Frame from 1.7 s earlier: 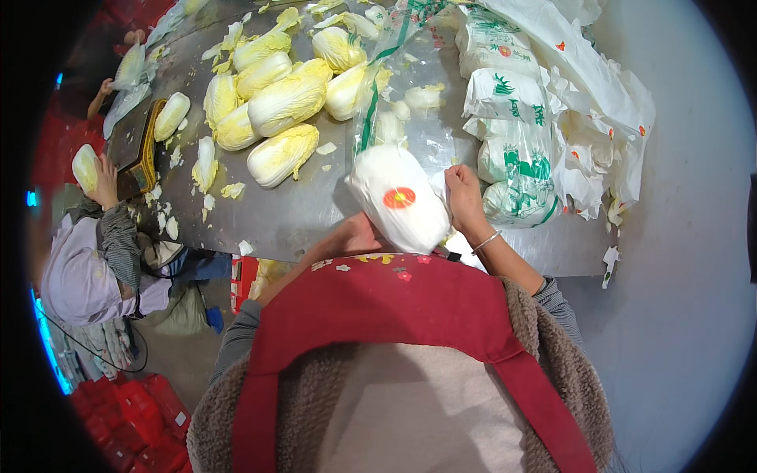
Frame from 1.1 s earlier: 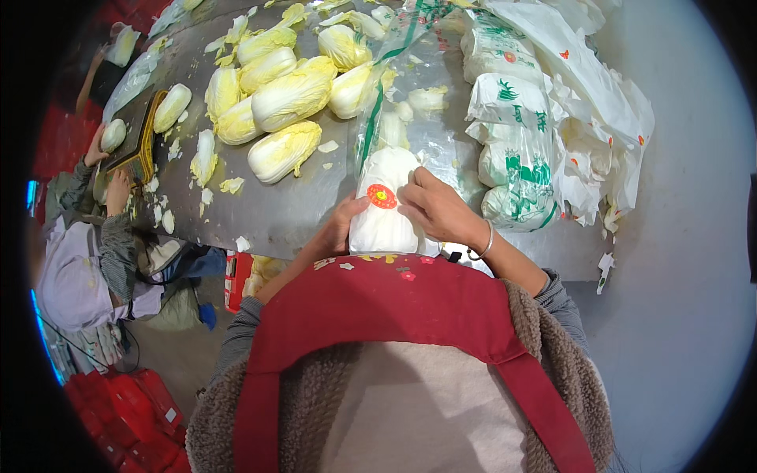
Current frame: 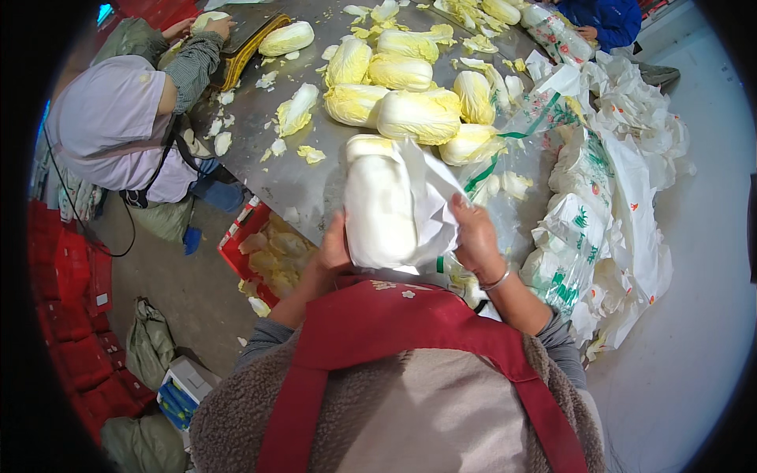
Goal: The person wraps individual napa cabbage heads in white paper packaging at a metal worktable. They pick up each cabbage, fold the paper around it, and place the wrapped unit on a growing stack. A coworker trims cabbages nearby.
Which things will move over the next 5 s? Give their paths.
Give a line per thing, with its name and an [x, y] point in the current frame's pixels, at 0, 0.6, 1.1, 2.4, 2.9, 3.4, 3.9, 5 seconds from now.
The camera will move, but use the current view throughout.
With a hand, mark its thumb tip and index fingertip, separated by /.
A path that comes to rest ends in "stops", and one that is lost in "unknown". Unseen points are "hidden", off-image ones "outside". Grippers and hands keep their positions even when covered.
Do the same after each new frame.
napa cabbage: [381, 207] [367, 197] [379, 205] [384, 69] stops
napa cabbage: hidden hidden hidden [592, 211] [670, 234] [667, 328] [640, 378] [449, 320]
white wrapping paper with red sticker: [402, 203] [439, 114] [691, 141] [637, 235] [637, 235] [637, 235] [637, 235] hidden
white wrapping paper with red sticker: hidden hidden hidden [544, 223] [509, 211] [481, 228] [456, 266] [519, 197]
left hand: [339, 211]/[374, 198] [314, 208]/[354, 195] [381, 197]/[377, 204] [541, 216]/[537, 229] [510, 191]/[522, 205] [481, 213]/[495, 219] [462, 241]/[485, 254] [371, 205]/[419, 209]
right hand: [450, 199]/[439, 212] [630, 90]/[588, 62] [725, 255]/[721, 240] [570, 246]/[572, 243] [550, 260]/[545, 244] [521, 275]/[522, 256] [478, 309]/[495, 296] [619, 219]/[596, 182]

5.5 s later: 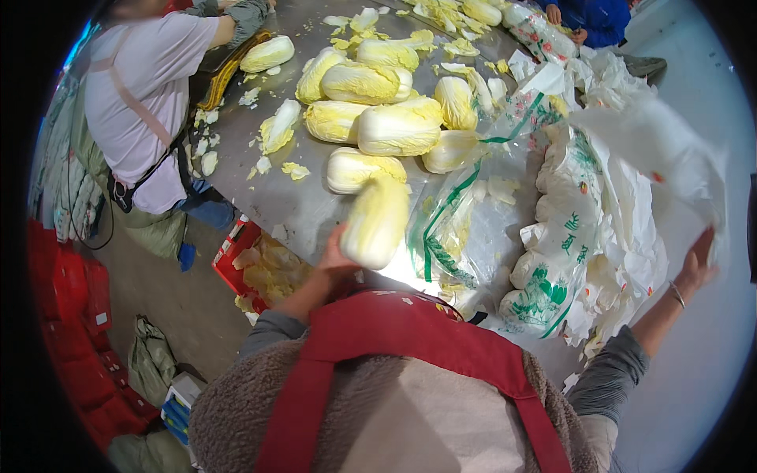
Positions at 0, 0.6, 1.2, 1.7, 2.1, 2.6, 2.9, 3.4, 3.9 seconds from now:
napa cabbage: [375, 221] [315, 129] [242, 59] [242, 59] [242, 59] hidden hidden hidden hidden
napa cabbage: hidden [532, 271] [528, 272] [458, 271] [474, 271] [462, 283] [465, 284] [465, 284] [455, 272]
white wrapping paper with red sticker: [662, 160] [638, 273] stops
white wrapping paper with red sticker: hidden [532, 271] [529, 272] [460, 271] [478, 272] [465, 285] stops
clear plastic bag with green print: [503, 213] [506, 229] [511, 220] stops
left hand: [341, 220]/[366, 214] [280, 124]/[280, 131] [442, 247]/[444, 242] [466, 247]/[472, 263] [475, 246]/[478, 252] [458, 260]/[461, 259] [466, 283]/[465, 258] [464, 290]/[461, 262] [452, 276]/[452, 253]
right hand: [716, 257]/[708, 230] [524, 267]/[539, 252] [553, 261]/[561, 270] [484, 269]/[487, 261] [485, 280]/[504, 256] [462, 303]/[485, 280] [469, 304]/[482, 296] [473, 302]/[483, 293] [512, 298]/[505, 295]

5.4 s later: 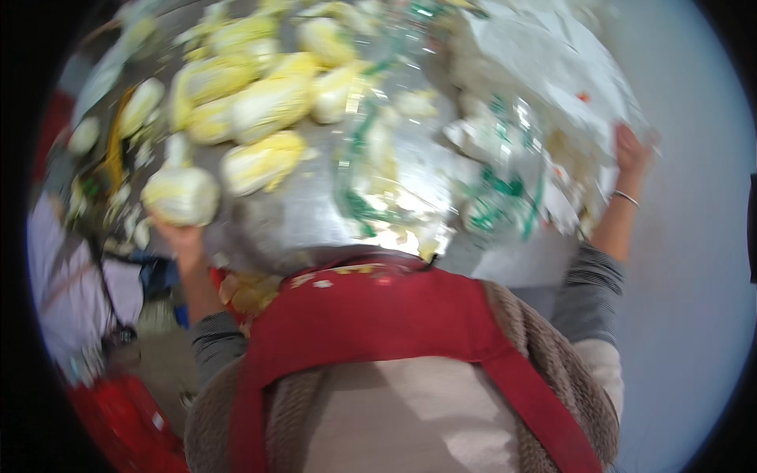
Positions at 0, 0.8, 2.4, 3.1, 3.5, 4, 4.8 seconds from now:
napa cabbage: [181, 196] [187, 176] [187, 176] [187, 176] [187, 176] [187, 176] hidden
napa cabbage: hidden [500, 200] [407, 221] [387, 212] [384, 212] [340, 198] [239, 214]
white wrapping paper with red sticker: [556, 65] [582, 122] stops
white wrapping paper with red sticker: hidden [503, 201] [418, 233] [393, 225] [399, 221] [368, 199] [500, 47]
clear plastic bag with green print: [438, 142] [454, 145] [452, 153] stops
left hand: [150, 210]/[163, 189] [270, 174]/[253, 161] [371, 215]/[403, 210] [362, 204]/[388, 198] [353, 203]/[383, 198] [298, 208]/[336, 191] [223, 223]/[256, 193]
right hand: [642, 132]/[618, 122] [519, 184]/[518, 201] [423, 258]/[434, 212] [402, 267]/[408, 238] [453, 212]/[451, 212] [415, 185]/[400, 179] [661, 71]/[642, 56]

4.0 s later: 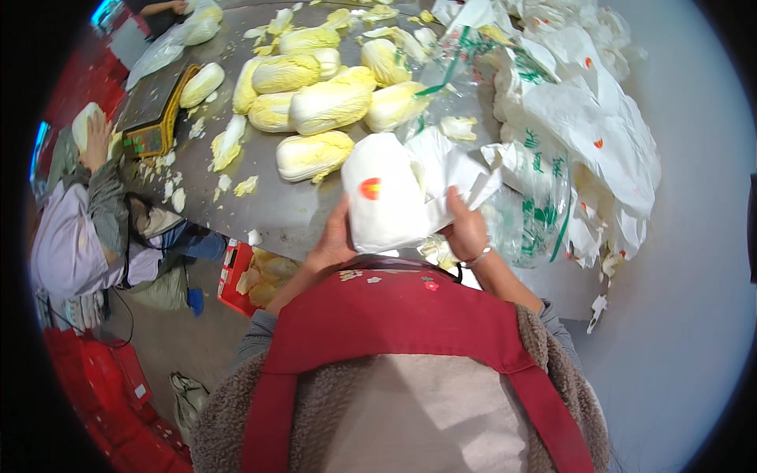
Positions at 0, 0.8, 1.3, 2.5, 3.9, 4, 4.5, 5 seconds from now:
napa cabbage: [381, 192] [284, 197] [243, 148] stops
napa cabbage: [514, 165] [514, 165] [514, 165] [452, 190] [376, 208] [396, 208] [364, 175] [373, 200]
white wrapping paper with red sticker: [408, 189] [531, 79] [587, 124] stops
white wrapping paper with red sticker: [514, 165] [514, 165] [514, 165] [449, 191] [398, 205] [417, 198] [450, 166] [499, 171]
clear plastic bag with green print: [485, 148] [485, 148] [484, 158] [476, 161] stops
left hand: [342, 194]/[377, 189] [265, 202]/[301, 182] [227, 162]/[236, 163] [422, 184]/[436, 197] [286, 206]/[348, 188] [287, 203]/[351, 185] [339, 169]/[374, 156] [321, 182]/[396, 179]
right hand: [450, 187]/[436, 184] [671, 95]/[655, 83] [500, 186]/[501, 187] [465, 221]/[475, 195] [468, 158]/[451, 130] [495, 148]/[470, 111] [562, 127]/[567, 82] [679, 129]/[657, 67]

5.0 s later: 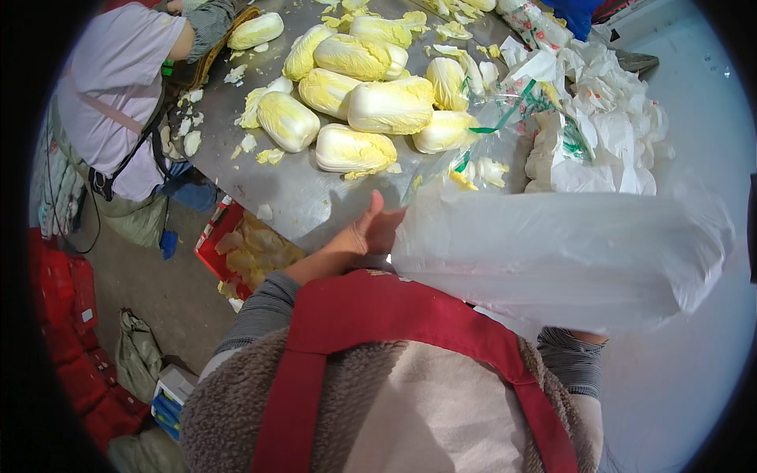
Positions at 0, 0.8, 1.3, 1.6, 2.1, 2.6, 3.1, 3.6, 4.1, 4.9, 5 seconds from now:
napa cabbage: [426, 231] [261, 111] [263, 108] [154, 19] stops
napa cabbage: hidden hidden [547, 203] [547, 203] [547, 203] [521, 197] [456, 231] [445, 256] [442, 244] [419, 211] [413, 223]
white wrapping paper with red sticker: [609, 212] [609, 212] [613, 203] [566, 231] stops
white wrapping paper with red sticker: [556, 254] [683, 215] hidden hidden hidden hidden hidden hidden hidden hidden hidden
white wrapping paper with red sticker: hidden hidden [547, 203] [547, 203] [547, 203] [520, 197] [452, 230] [441, 254] [448, 245] [501, 182] [530, 177]
left hand: [370, 187]/[434, 206] [257, 98]/[275, 96] [279, 108]/[255, 98] [307, 109]/[290, 87] [435, 206]/[440, 195] [519, 176]/[519, 193] [455, 219]/[460, 204] [451, 248]/[449, 225] [435, 222]/[448, 228] [385, 187]/[429, 204] [384, 188]/[426, 201]
right hand: [691, 275]/[696, 219] [614, 221]/[612, 213] [596, 207]/[601, 204] [555, 203]/[554, 203] [569, 196]/[578, 193] [532, 214]/[538, 209] [480, 243]/[497, 216] [463, 264]/[469, 257] [507, 275]/[498, 251] [601, 207]/[582, 182] [629, 226]/[618, 194]

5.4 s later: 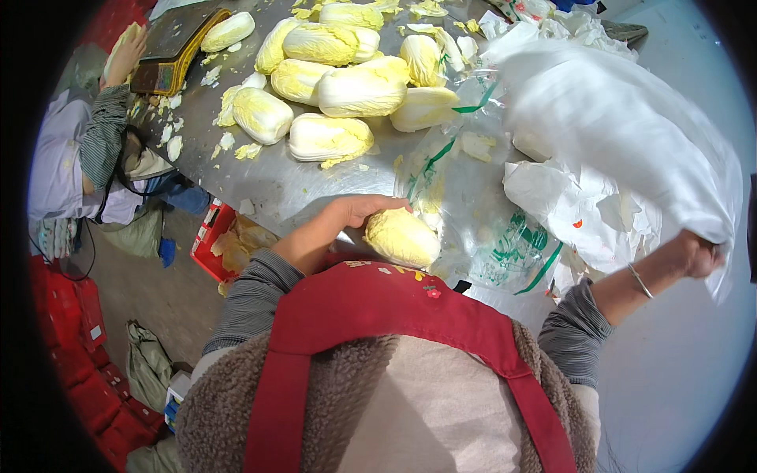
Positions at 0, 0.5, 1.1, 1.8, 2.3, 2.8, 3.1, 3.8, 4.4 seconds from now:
napa cabbage: [402, 236] [317, 185] [278, 91] [286, 87] stops
napa cabbage: hidden hidden [524, 185] [474, 205] [453, 219] [441, 242] [439, 239] [420, 203] [411, 204]
white wrapping paper with red sticker: [633, 136] [635, 199] [635, 199] [635, 199] [635, 199] [635, 199] [635, 199] [635, 199] hidden
white wrapping paper with red sticker: hidden hidden [516, 193] [458, 208] [438, 211] [428, 234] [428, 234] [426, 208] [539, 218]
left hand: [406, 203]/[414, 214] [274, 191]/[290, 188] [268, 113]/[244, 93] [430, 190]/[450, 197] [439, 242]/[440, 198] [434, 261]/[435, 220] [428, 250]/[427, 216] [401, 231]/[402, 201] [370, 180]/[406, 193]
right hand: [718, 241]/[719, 225] [502, 205]/[494, 203] [525, 185]/[538, 162] [511, 211]/[493, 172] [459, 241]/[476, 208] [449, 252]/[459, 231] [462, 265]/[464, 258] [457, 235]/[454, 235] [591, 194]/[579, 153]

